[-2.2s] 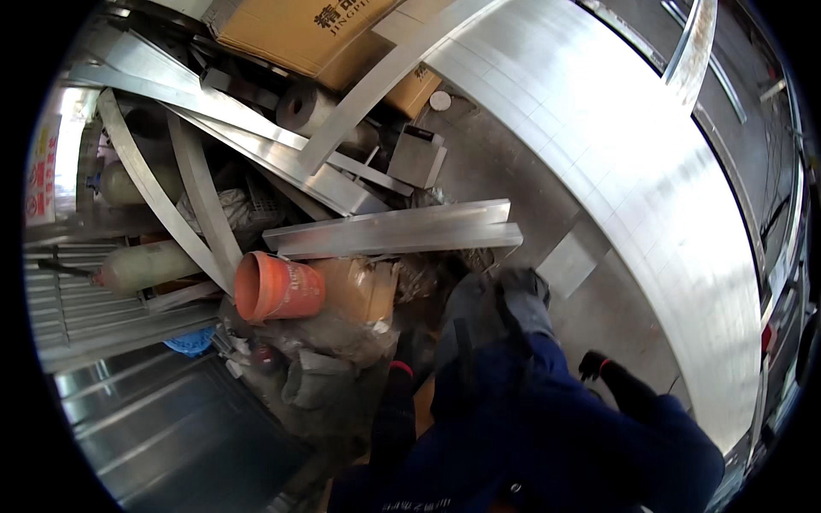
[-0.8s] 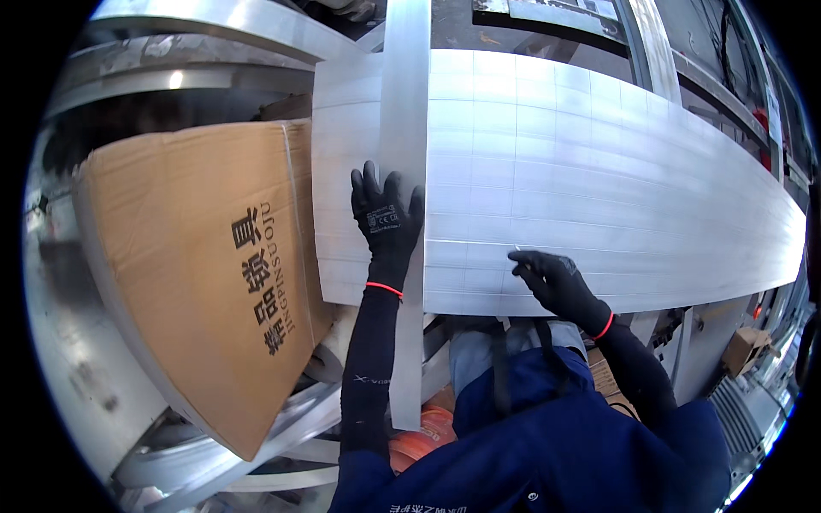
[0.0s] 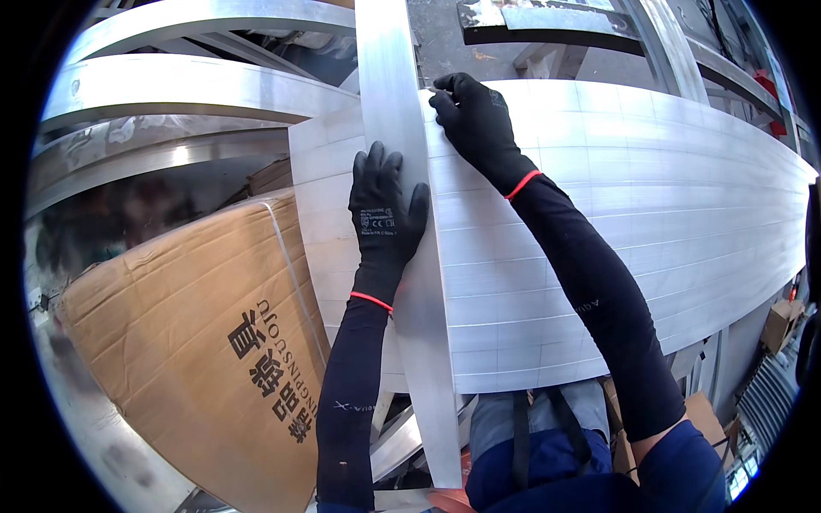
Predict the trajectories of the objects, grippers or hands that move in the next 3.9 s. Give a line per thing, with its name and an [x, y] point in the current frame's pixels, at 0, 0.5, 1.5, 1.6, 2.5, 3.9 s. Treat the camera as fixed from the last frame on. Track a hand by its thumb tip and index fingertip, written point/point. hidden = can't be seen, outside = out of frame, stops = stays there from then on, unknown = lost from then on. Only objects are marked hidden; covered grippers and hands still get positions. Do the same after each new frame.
thin metal scribe: [432, 90] [427, 91] [447, 110] [443, 105] [430, 97] [449, 286]
right hand: [436, 97]/[443, 89] [433, 94]/[438, 88] [453, 116]/[454, 109] [450, 111]/[453, 108] [435, 99]/[442, 111] [454, 305]/[455, 289]

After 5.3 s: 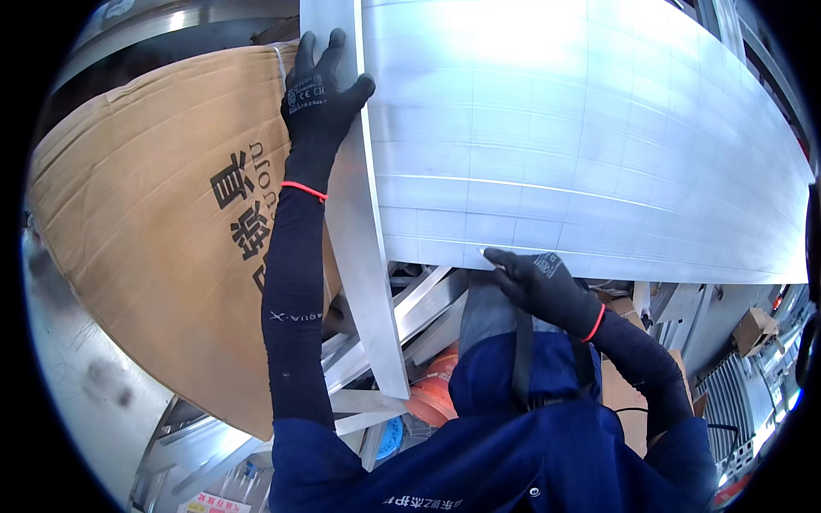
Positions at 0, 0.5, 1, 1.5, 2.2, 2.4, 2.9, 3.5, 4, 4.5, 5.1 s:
long aluminum straightedge bar: [337, 83] [355, 70] [381, 51] [379, 48] [382, 78] [385, 85] [390, 90] [390, 88] [397, 85] [393, 58] [384, 57]
thin metal scribe: [486, 254] [450, 220] [465, 198] [469, 185] [437, 253] hidden hidden hidden hidden hidden outside
left hand: [367, 80]/[339, 33] [392, 82]/[367, 34] [414, 85]/[391, 36] [416, 85]/[389, 34] [416, 70]/[385, 30] [427, 72]/[393, 26] [421, 73]/[386, 27] [420, 72]/[386, 27] unknown
right hand: [498, 281]/[489, 255] [464, 244]/[451, 217] [477, 221]/[466, 190] [480, 211]/[471, 196] [444, 294]/[435, 264] [438, 338]/[440, 313] [405, 293]/[407, 284] [406, 294]/[414, 289] [405, 293]/[414, 289] [462, 300]/[458, 309] outside

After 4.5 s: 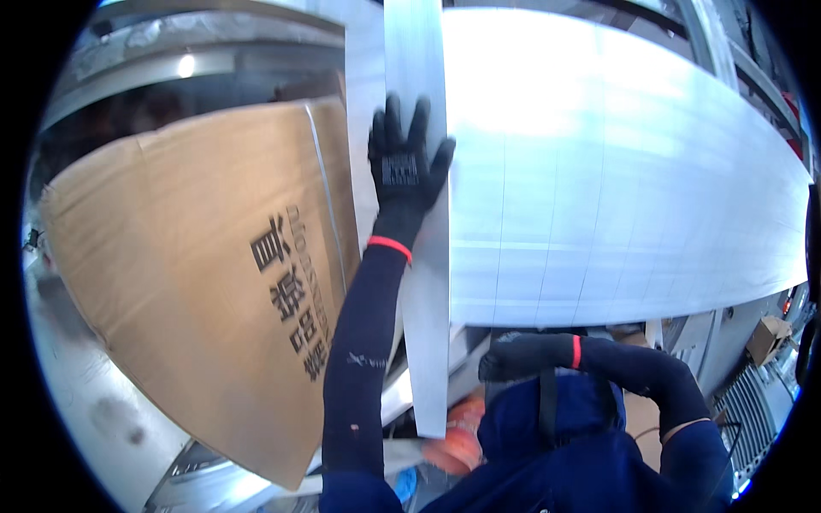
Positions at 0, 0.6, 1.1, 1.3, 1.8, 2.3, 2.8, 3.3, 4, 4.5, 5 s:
long aluminum straightedge bar: [418, 128] [410, 127] [410, 130] [411, 128] [409, 134] [414, 152] [407, 151] [413, 167] [450, 153] [456, 208] [455, 226]
thin metal scribe: hidden [442, 24] [439, 23] [441, 25] [446, 139] [454, 255] [468, 290] [513, 236] [394, 60] [411, 51] [415, 46]
left hand: [452, 144]/[424, 101] [442, 148]/[413, 106] [443, 148]/[414, 107] [443, 147]/[416, 106] [431, 145]/[414, 104] [433, 134]/[416, 97] [438, 141]/[407, 100] [448, 250]/[413, 205] [481, 230]/[447, 184] [482, 309]/[428, 278] [470, 327]/[418, 309]
right hand: [490, 354]/[487, 363] [447, 31]/[446, 34] [444, 23]/[443, 39] [444, 28]/[445, 45] [449, 150]/[454, 144] [455, 270]/[457, 256] [477, 305]/[473, 280] [527, 252]/[519, 226] [430, 77]/[395, 68] [503, 68]/[415, 68] [503, 54]/[416, 65]

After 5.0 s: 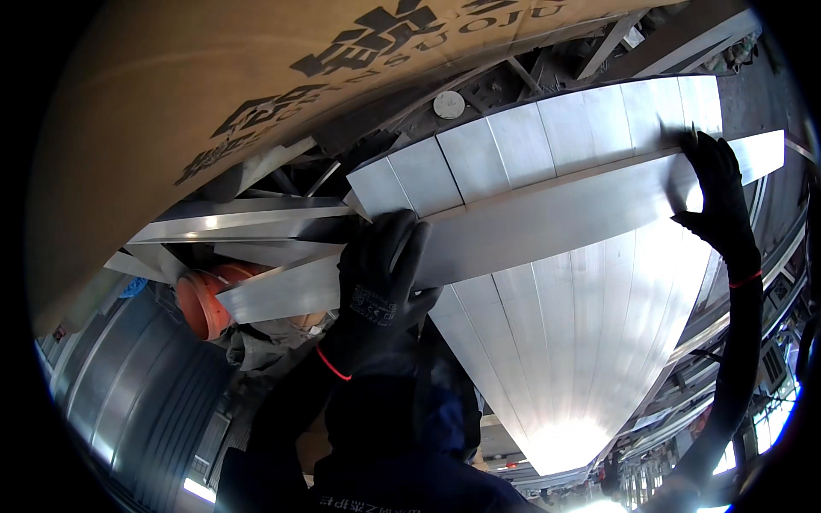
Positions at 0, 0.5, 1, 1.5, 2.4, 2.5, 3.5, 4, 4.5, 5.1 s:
long aluminum straightedge bar: [545, 218] [548, 221] [574, 208] [587, 210] [581, 210] [581, 211] [527, 231] [520, 233] [522, 240] [515, 238]
thin metal scribe: [694, 131] [694, 134] [693, 137] [700, 150] [706, 149] [707, 151] [452, 204] [438, 215] stops
left hand: [427, 284]/[425, 224] [435, 286]/[426, 225] [423, 289]/[401, 233] [399, 288]/[380, 236] [410, 292]/[388, 238] [411, 292]/[390, 238] [465, 300]/[479, 262] [451, 281]/[473, 261] [436, 282]/[445, 245] [436, 281]/[446, 245]

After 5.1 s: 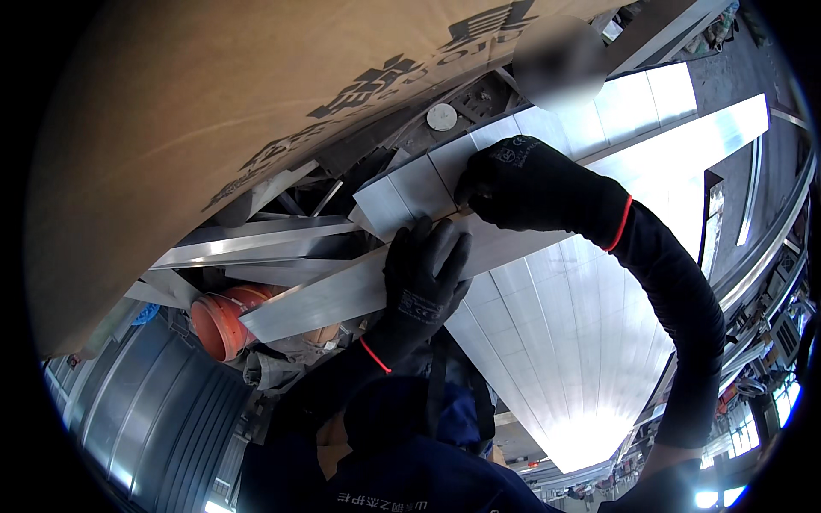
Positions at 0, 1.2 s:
long aluminum straightedge bar: [539, 221] [557, 207]
thin metal scribe: [462, 209] [601, 148]
right hand: [482, 201]/[472, 197] [627, 142]/[613, 141]

